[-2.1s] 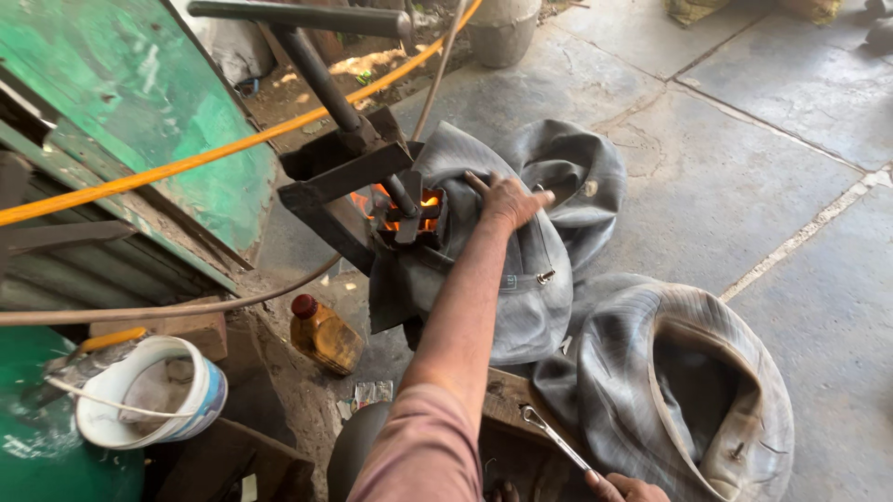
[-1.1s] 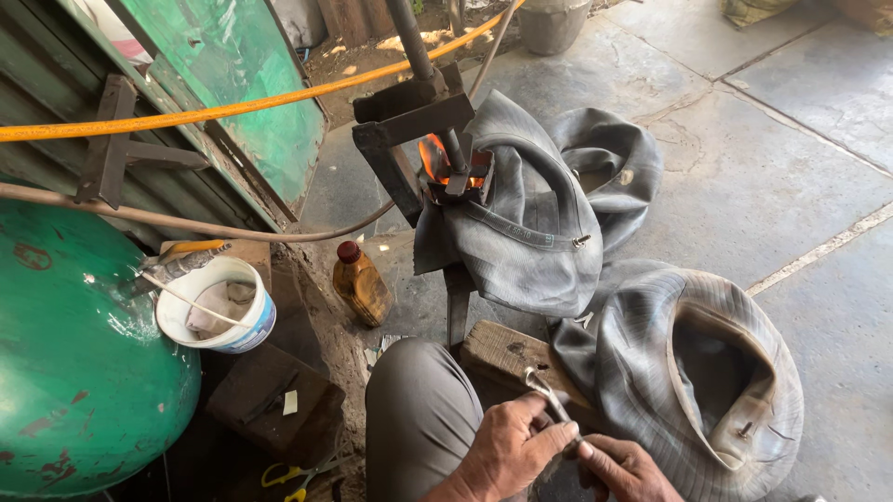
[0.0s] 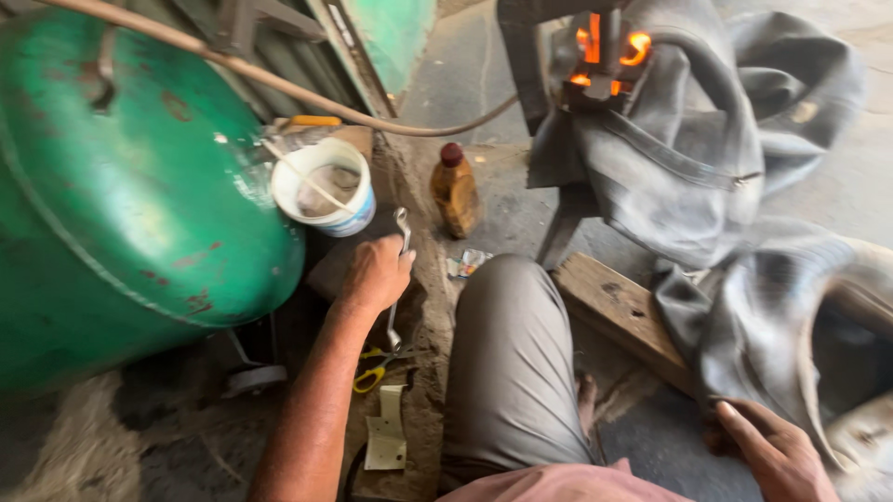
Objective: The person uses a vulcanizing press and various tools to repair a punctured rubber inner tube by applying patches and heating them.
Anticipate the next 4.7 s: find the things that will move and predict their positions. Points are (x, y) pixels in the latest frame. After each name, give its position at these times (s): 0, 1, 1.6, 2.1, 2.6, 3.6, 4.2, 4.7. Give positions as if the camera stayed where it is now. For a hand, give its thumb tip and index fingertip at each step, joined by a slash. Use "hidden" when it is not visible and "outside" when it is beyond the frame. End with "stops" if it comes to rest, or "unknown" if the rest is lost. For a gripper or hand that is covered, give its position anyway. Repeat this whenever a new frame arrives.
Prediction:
steel ring wrench: (398, 276) (635, 324) (640, 303) stops
left hand: (414, 250)/(400, 255) (616, 304)/(615, 315) (612, 296)/(596, 307) (748, 270)/(718, 282) (525, 212)/(506, 231) (413, 368)/(402, 348) (405, 359)/(396, 359) (674, 288)/(668, 277)
right hand: (727, 411)/(713, 406) (710, 395)/(715, 394) (702, 394)/(711, 394) (702, 394)/(712, 395) (708, 413)/(711, 394) (720, 411)/(730, 417) (710, 415)/(720, 411) outside

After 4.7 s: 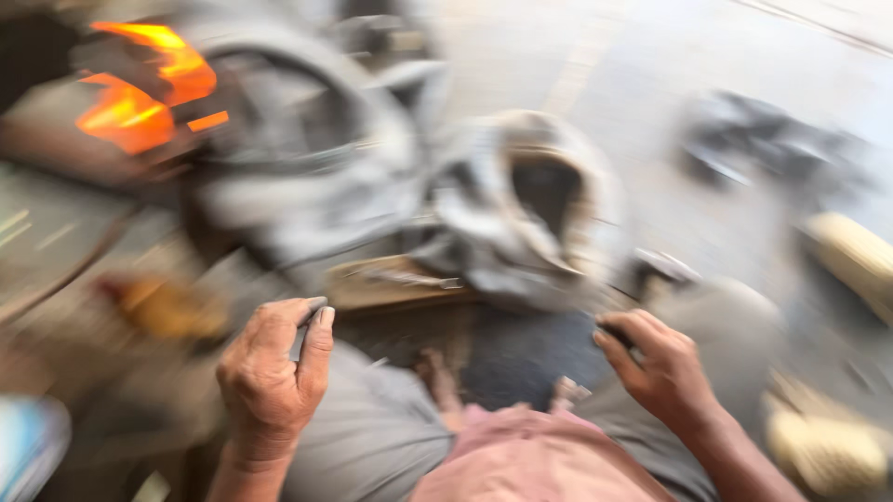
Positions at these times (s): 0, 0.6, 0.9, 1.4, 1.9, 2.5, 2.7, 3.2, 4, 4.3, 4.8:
small metal parts box: hidden outside outside outside (536, 301) (481, 312) (484, 318) (488, 311) (459, 288) (451, 289) (475, 297)
left hand: (326, 309)/(315, 304) (515, 327)/(510, 306) (506, 332)/(501, 312) (513, 325)/(505, 309) (492, 274)/(546, 294) (445, 288)/(514, 277) (455, 295)/(520, 286) (457, 299)/(516, 285) (414, 288)/(483, 270) (397, 287)/(475, 261) (467, 303)/(487, 284)
right hand: (605, 337)/(611, 325) outside outside outside (505, 308)/(565, 212) (536, 326)/(540, 280) (528, 332)/(529, 264) (528, 343)/(538, 306) (512, 327)/(520, 298) (516, 325)/(517, 292) (555, 304)/(539, 279)

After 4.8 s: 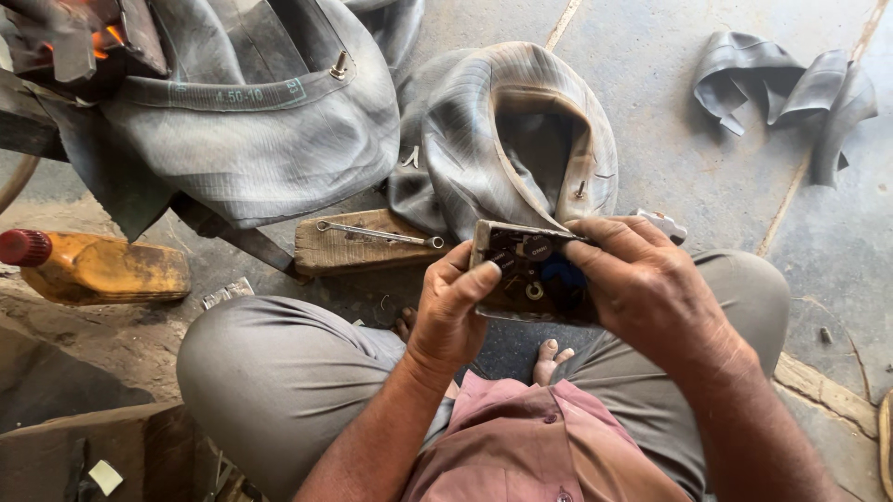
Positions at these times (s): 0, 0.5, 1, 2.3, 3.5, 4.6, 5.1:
small metal parts box: (541, 273) (543, 271) (548, 271) (544, 285) (540, 292) (531, 290) (522, 293)
green-handled screwdriver: (546, 265) (550, 271) (643, 256) (583, 308) (594, 298) (546, 296) (541, 313)
left hand: (489, 270)/(510, 247) (499, 274)/(512, 244) (490, 273)/(509, 246) (513, 283)/(528, 261) (512, 278)/(531, 269) (519, 284)/(533, 269) (521, 284)/(531, 271)
right hand: (586, 272)/(571, 244) (570, 286)/(583, 261) (668, 275)/(679, 254) (572, 315)/(562, 277) (584, 287)/(585, 274) (563, 302)/(567, 282) (572, 306)/(575, 288)

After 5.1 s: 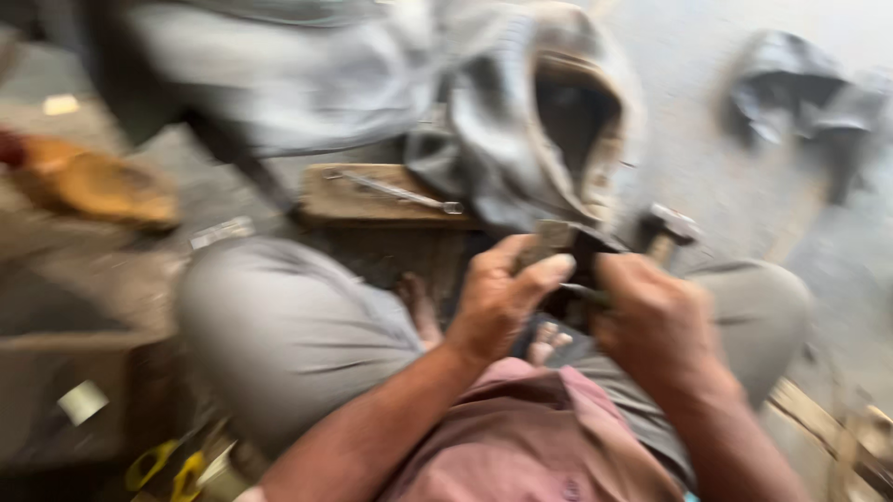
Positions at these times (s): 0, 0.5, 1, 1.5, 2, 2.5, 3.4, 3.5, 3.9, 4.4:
small metal parts box: (569, 272) (402, 297) (55, 394) (42, 377) (53, 398) outside stops
green-handled screwdriver: (589, 294) (608, 266) (622, 246) (631, 232) (608, 268) (567, 273) (492, 27) (476, 20) (458, 25) (452, 27)
grey rubber inner tube with green size print: (279, 70) (279, 70) (279, 70) (279, 70) (279, 70) (279, 70) (322, 10) (324, 11) (317, 13) (317, 16)
left hand: (560, 264)/(567, 253) (294, 315)/(311, 282) outside outside/(7, 424) (8, 452)/(46, 437) (254, 201)/(205, 178) (420, 57)/(418, 35) (417, 56)/(414, 35) (418, 57)/(410, 40) (420, 59)/(409, 42)

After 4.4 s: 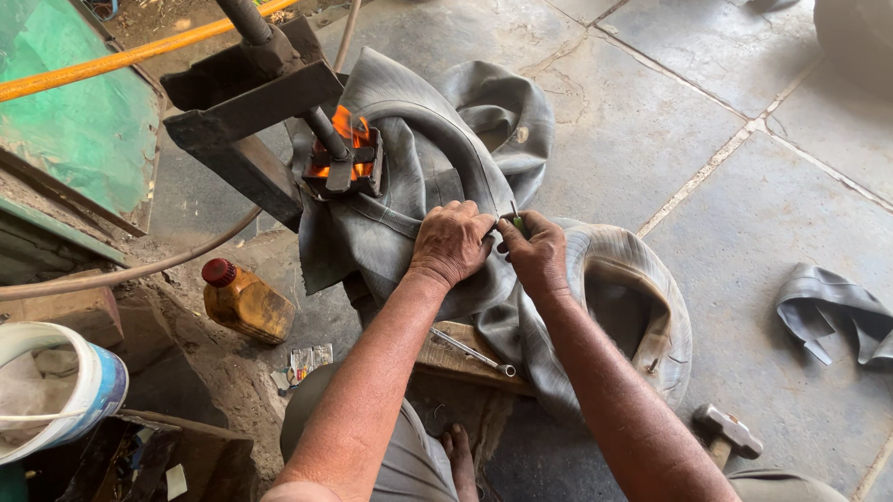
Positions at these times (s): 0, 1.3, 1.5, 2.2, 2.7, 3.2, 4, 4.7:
right hand: (499, 223)/(500, 223) (529, 238)/(516, 227) (530, 238)/(517, 228) (522, 225)/(528, 222) (523, 223)/(530, 219) (525, 223)/(537, 232) stops

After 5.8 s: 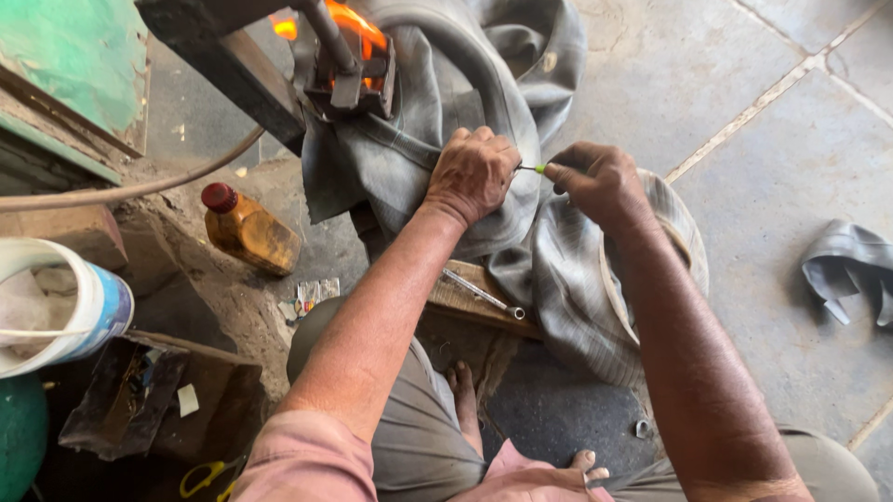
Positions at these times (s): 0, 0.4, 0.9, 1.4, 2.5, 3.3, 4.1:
steel ring wrench: (481, 293) (481, 293) (481, 293) (481, 293) (502, 285) (679, 341) (684, 299)
green-handled screwdriver: (541, 169) (581, 149) (554, 255) (466, 287) (477, 289) stops
grey rubber inner tube with green size print: (433, 132) (428, 131) (425, 137) (425, 137) (431, 129) (450, 126) (461, 153)
left hand: (512, 162)/(507, 171) (514, 159)/(509, 167) (528, 173)/(515, 151) (522, 163)/(502, 146) (523, 173)/(500, 151) (508, 193)/(483, 170) (535, 199)/(488, 178)
right hand: (548, 169)/(552, 166) (584, 152)/(579, 151) (553, 270)/(548, 254) (478, 291)/(478, 289) (517, 296)/(527, 291) (607, 328)/(590, 322) (602, 361)/(575, 362)

